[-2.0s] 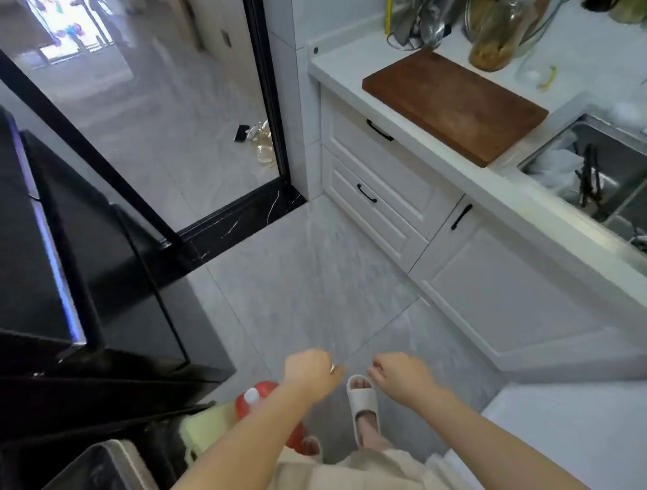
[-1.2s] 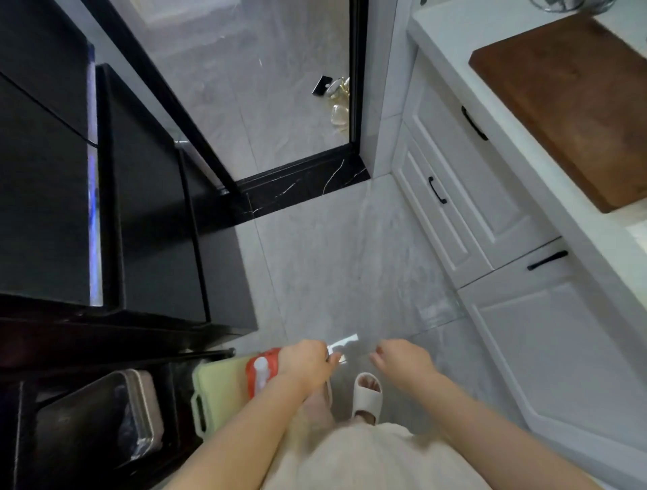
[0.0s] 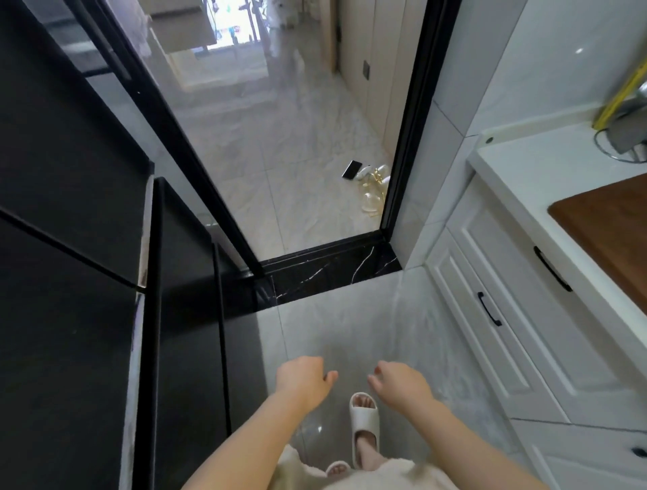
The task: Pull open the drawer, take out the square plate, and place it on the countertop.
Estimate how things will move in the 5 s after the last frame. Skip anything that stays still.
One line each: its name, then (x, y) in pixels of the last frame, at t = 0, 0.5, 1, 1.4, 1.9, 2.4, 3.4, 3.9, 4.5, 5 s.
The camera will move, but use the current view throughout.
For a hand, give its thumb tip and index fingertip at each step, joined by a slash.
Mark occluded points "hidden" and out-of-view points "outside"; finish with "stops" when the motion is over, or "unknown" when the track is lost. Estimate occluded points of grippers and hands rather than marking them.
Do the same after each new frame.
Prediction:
left hand: (334, 368)/(316, 379) (327, 298)/(311, 308) (334, 237)/(318, 242) (380, 255)/(364, 254) (431, 267)/(415, 263) (467, 268)/(451, 264) (512, 262)/(499, 260) (532, 280)/(542, 264) (523, 274)/(531, 267) (530, 267)/(536, 263)
right hand: (370, 372)/(380, 373) (360, 304)/(370, 309) (360, 262)/(367, 273) (396, 282)/(402, 296) (453, 303)/(457, 316) (487, 309)/(489, 322) (531, 291)/(538, 302) (538, 287)/(565, 291) (530, 278)/(550, 283) (538, 271)/(550, 281)

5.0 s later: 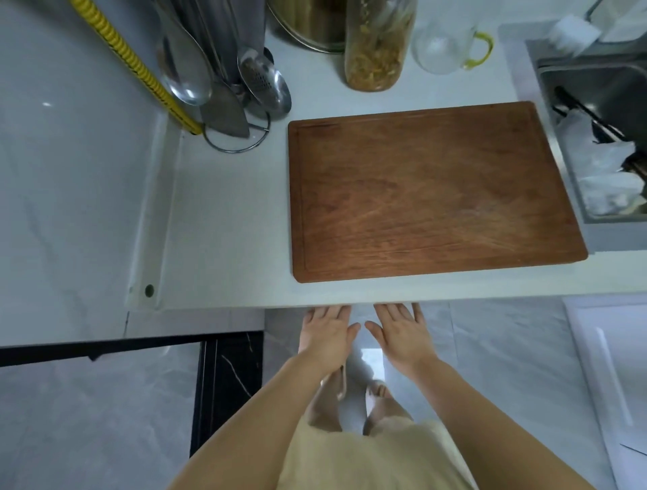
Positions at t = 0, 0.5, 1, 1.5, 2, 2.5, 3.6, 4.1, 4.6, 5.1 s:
white drawer with wire dish rack: hidden (364, 310) (372, 348) (358, 372) (359, 411) (366, 420) (378, 401) stops
white square plate: hidden hidden (456, 336) (456, 336) (456, 336) (456, 336) (468, 358) (461, 354) (494, 378) outside
left hand: (357, 320)/(348, 297) (362, 343)/(353, 317) (381, 392)/(375, 358) (370, 439)/(371, 421) outside/(380, 484) outside (407, 362)/(391, 343) (403, 356)/(395, 357) (425, 374)/(415, 361) (640, 428)/(636, 427)
right hand: (367, 320)/(373, 294) (374, 347)/(375, 315) (425, 394)/(423, 358) (432, 435)/(427, 421) outside outside (511, 376)/(510, 365) (510, 364)/(506, 356) (547, 391)/(535, 384) outside

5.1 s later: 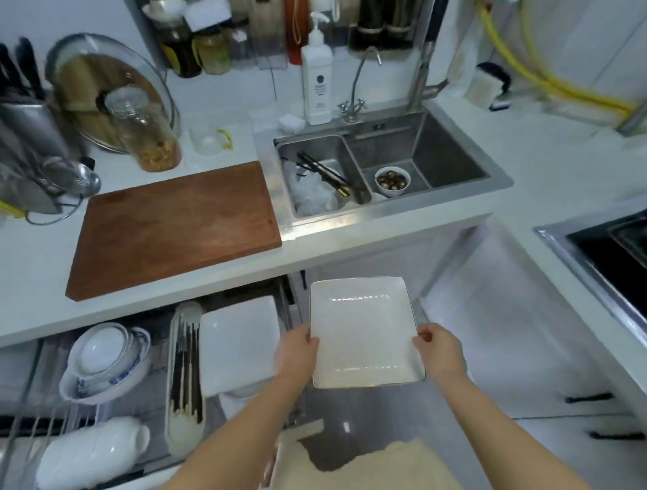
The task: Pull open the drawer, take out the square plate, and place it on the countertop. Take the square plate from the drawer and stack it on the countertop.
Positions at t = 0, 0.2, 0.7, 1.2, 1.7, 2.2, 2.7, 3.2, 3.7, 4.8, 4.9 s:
white square plate: (364, 332) (422, 316) (487, 246) (499, 192) (510, 165) (507, 145) (499, 140) (493, 140) (499, 135) (498, 128) (498, 128)
left hand: (312, 337)/(316, 340) (367, 315)/(374, 318) (433, 232)/(426, 232) (449, 179)/(457, 178) (467, 158)/(471, 153) (474, 137)/(477, 133) (474, 133)/(470, 133) (473, 132)/(467, 132) (480, 140)/(473, 141) (362, 256)/(356, 257) (342, 281)/(336, 282)
right hand: (421, 341)/(414, 339) (486, 330)/(474, 325) (556, 270)/(542, 269) (555, 210)/(549, 207) (568, 175)/(570, 171) (558, 150)/(546, 147) (546, 137)/(535, 128) (540, 133)/(532, 124) (540, 136)/(543, 133) (390, 251)/(385, 247) (371, 273)/(367, 269)

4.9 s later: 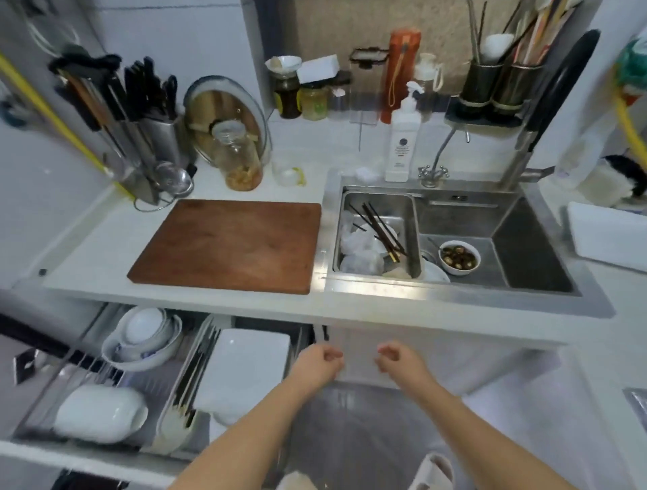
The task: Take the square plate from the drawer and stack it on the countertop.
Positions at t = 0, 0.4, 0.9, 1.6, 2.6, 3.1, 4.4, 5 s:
white square plate: (242, 372) (242, 372) (242, 372) (242, 370) (294, 388) (447, 406) (621, 236) (628, 227)
left hand: (342, 360)/(339, 357) (242, 412)/(242, 409) (214, 400)/(213, 399) (203, 375)/(204, 366) (240, 391)/(249, 385) (372, 398)/(378, 406) (557, 223)/(565, 220) (576, 222)/(577, 222)
right hand: (379, 362)/(378, 355) (297, 404)/(298, 398) (267, 392)/(269, 386) (272, 386)/(281, 382) (343, 416)/(337, 397) (517, 453)/(501, 437) outside outside

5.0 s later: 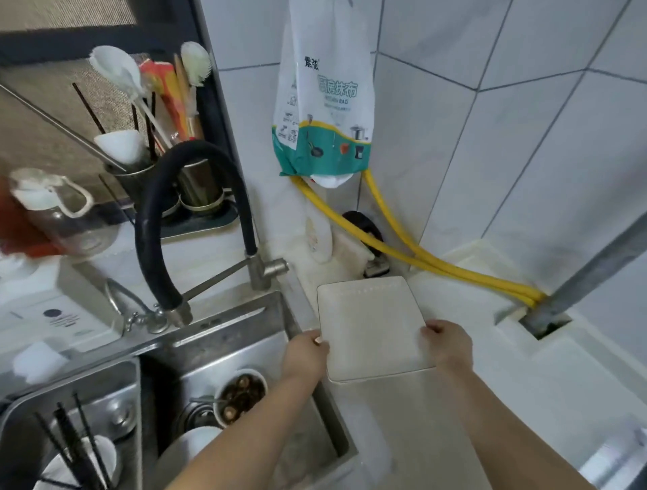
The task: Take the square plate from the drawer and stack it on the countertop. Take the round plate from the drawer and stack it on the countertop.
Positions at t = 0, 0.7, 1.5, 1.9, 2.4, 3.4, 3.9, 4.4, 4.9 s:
white square plate: (374, 329) (374, 329) (364, 322) (358, 324) stops
left hand: (325, 343)/(330, 335) (329, 346)/(333, 335) (327, 354)/(319, 345) (296, 439)/(291, 415) outside outside unknown
right hand: (427, 335)/(420, 339) (426, 328)/(417, 329) (415, 332)/(411, 325) (396, 398)/(400, 387) outside outside outside outside outside

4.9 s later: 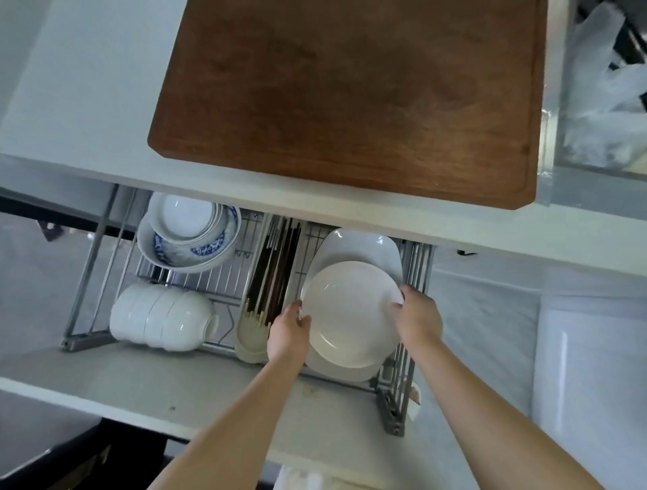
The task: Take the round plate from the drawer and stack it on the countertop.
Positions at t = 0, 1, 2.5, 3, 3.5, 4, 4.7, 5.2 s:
white round plate: (352, 313) (386, 325) outside outside outside outside outside outside
white round plate: hidden (327, 302) outside outside outside outside outside outside
left hand: (305, 316)/(299, 299) (312, 305)/(301, 299) (619, 421)/(619, 408) outside outside outside outside outside
right hand: (400, 301)/(398, 293) (436, 350)/(436, 338) outside outside unknown

